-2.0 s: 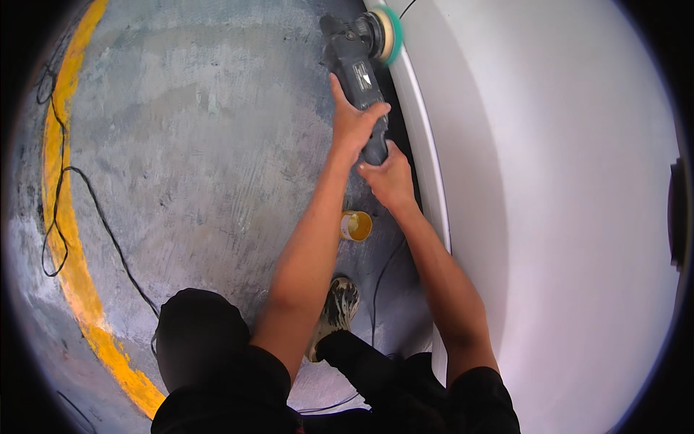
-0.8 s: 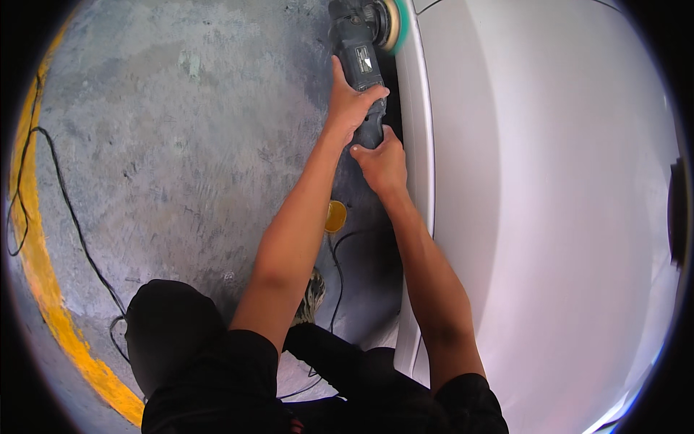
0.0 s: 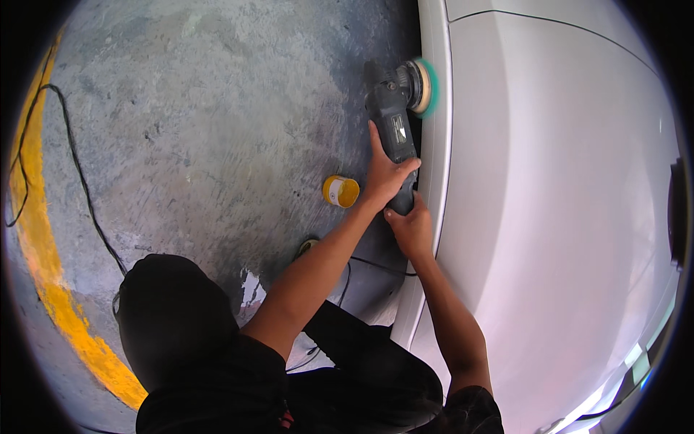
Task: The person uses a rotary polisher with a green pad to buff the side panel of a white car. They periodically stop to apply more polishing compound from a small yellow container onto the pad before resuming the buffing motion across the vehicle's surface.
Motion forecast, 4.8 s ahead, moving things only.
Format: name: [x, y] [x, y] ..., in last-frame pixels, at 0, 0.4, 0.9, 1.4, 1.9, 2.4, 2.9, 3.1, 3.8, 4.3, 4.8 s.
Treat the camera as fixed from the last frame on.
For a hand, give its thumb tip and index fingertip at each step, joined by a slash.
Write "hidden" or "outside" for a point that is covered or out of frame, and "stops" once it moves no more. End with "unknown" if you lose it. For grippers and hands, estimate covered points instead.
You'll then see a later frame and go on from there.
dark rotary polisher with green pad: [396, 119] [396, 91] [392, 153] [416, 223] [407, 228] [379, 113] [377, 69] [393, 98] [434, 50] [552, 231] [551, 316]
left hand: [417, 159]/[369, 124] [416, 133]/[367, 98] [428, 183]/[372, 165] [450, 243]/[392, 238] [440, 247]/[385, 242] [411, 143]/[358, 133] [399, 100]/[352, 75] [416, 140]/[362, 98] [456, 107]/[403, 49] [530, 328]/[554, 237] [508, 376]/[544, 335]
right hand: [390, 210]/[408, 195] [383, 182]/[405, 166] [413, 247]/[429, 223] [451, 309]/[459, 285] [443, 310]/[450, 280] [400, 205]/[415, 182] [370, 153]/[385, 139] [383, 194]/[398, 173] [406, 157]/[422, 138] [451, 338]/[488, 308] [444, 368]/[481, 359]

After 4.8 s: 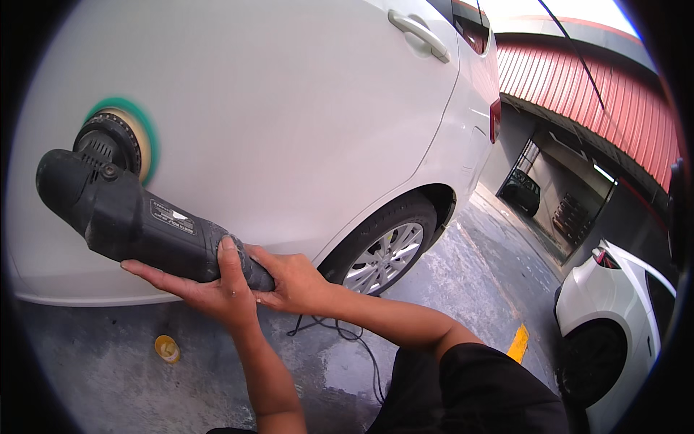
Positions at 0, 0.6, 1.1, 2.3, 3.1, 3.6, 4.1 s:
dark rotary polisher with green pad: [136, 217] [375, 132] [471, 106] [435, 59] [439, 127] [397, 76] [447, 123]
left hand: [220, 241]/[126, 259] [423, 168]/[438, 119] [482, 123]/[507, 88] [442, 39]/outside [464, 134]/[483, 107] [401, 51]/[414, 4] [461, 110]/[473, 76]
right hand: [254, 296]/[245, 245] [383, 246]/[380, 218] [449, 184]/[445, 178] [426, 158]/[407, 133] [422, 224]/[412, 214] [400, 196]/[375, 165] [441, 215]/[425, 187]

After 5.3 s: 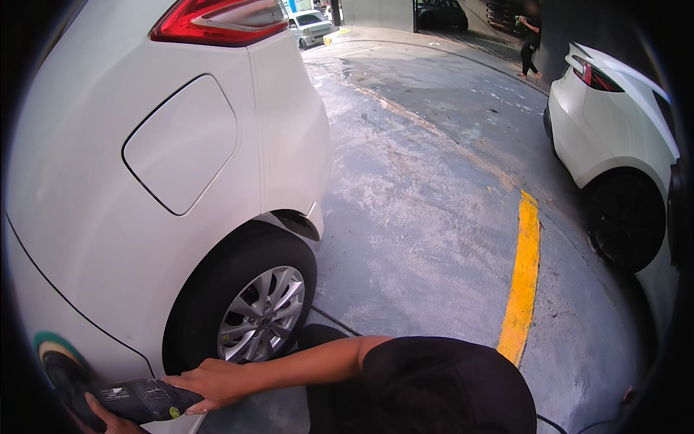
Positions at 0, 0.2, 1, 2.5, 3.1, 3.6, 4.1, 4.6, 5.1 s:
dark rotary polisher with green pad: [103, 396] [102, 384] outside [169, 400] [158, 392] [200, 411] [214, 395] [213, 386] [234, 402]
right hand: [197, 416]/[164, 375] [205, 413]/[178, 374] outside/[147, 401] [257, 389]/[234, 368] [252, 397]/[227, 368] [277, 404]/[248, 378] [284, 373]/[257, 359] [288, 350]/[259, 341] [283, 359]/[250, 359]

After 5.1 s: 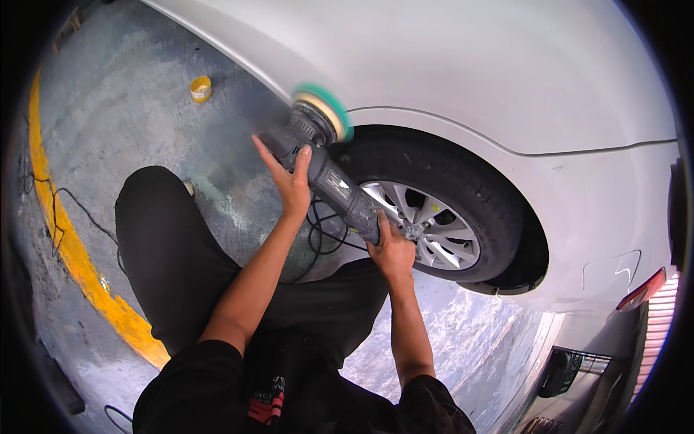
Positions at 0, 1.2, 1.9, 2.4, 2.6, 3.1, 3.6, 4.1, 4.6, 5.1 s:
dark rotary polisher with green pad: [323, 168] [382, 142] [562, 50] outside [481, 53] [469, 80] [387, 103] [396, 103] [382, 113] [440, 119]
left hand: [306, 149]/[256, 139] [396, 144]/[376, 91] unknown
right hand: [367, 242]/[379, 208] [403, 259]/[431, 234] [465, 206]/[466, 190] [388, 161]/[448, 118] [412, 218]/[456, 184] [405, 228]/[435, 206] [396, 242]/[432, 212] [410, 248]/[441, 224] [407, 261]/[444, 232] [407, 274]/[437, 251]

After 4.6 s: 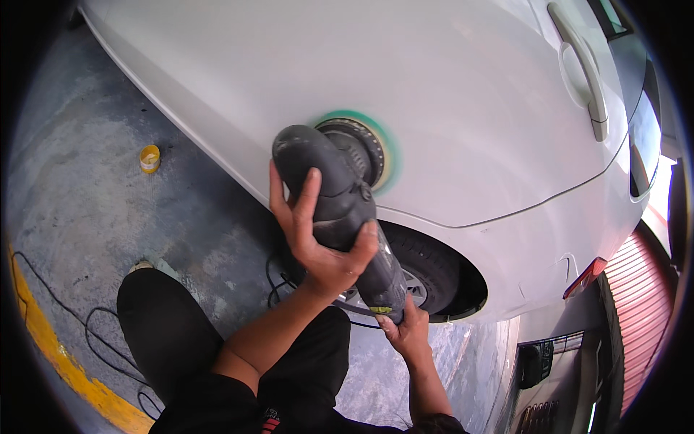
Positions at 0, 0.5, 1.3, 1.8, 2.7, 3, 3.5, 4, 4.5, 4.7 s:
dark rotary polisher with green pad: [347, 212] [393, 212] [398, 237] [309, 239] [412, 200] [428, 160] [417, 26] [483, 49] [515, 171] [529, 189]
left hand: [371, 222]/[323, 168] [414, 238]/[387, 174] [408, 274]/[411, 250] [325, 248]/[281, 206] [438, 250]/[458, 187] [442, 232]/[407, 134] [460, 96]/[422, 13] [514, 92]/[470, 21] [535, 216]/[528, 161] [534, 245]/[546, 178]
right hand: [375, 318]/[398, 289] [377, 327]/[395, 304] [362, 307]/[394, 284] [347, 312]/[363, 293] [330, 289]/[347, 274] [333, 253]/[348, 239] [328, 204]/[362, 160] [406, 222]/[433, 178] [436, 284]/[452, 245] [433, 287]/[441, 257]

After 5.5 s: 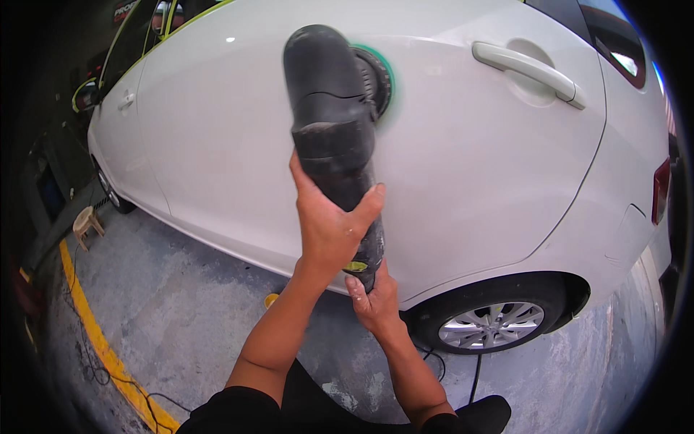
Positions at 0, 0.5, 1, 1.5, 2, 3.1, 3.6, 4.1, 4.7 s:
dark rotary polisher with green pad: [340, 146] [391, 44] [246, 45] [302, 58] [418, 93] [292, 121] [420, 136] [254, 121] [475, 167]
left hand: [379, 185]/[316, 139] [431, 79]/[347, 31] [250, 35]/[261, 32] [312, 49]/[297, 41] [444, 136]/[388, 67] [309, 144]/[299, 121] [436, 162]/[426, 68] [254, 93]/[226, 50] [510, 175]/[523, 120]
right hand: [345, 276]/[366, 248] [377, 217]/[374, 222] [234, 158]/[259, 177] [305, 195]/[329, 204] [358, 229]/[359, 235] [305, 243]/[334, 222] [378, 272]/[385, 258] [276, 239]/[304, 212] [436, 297]/[443, 283]

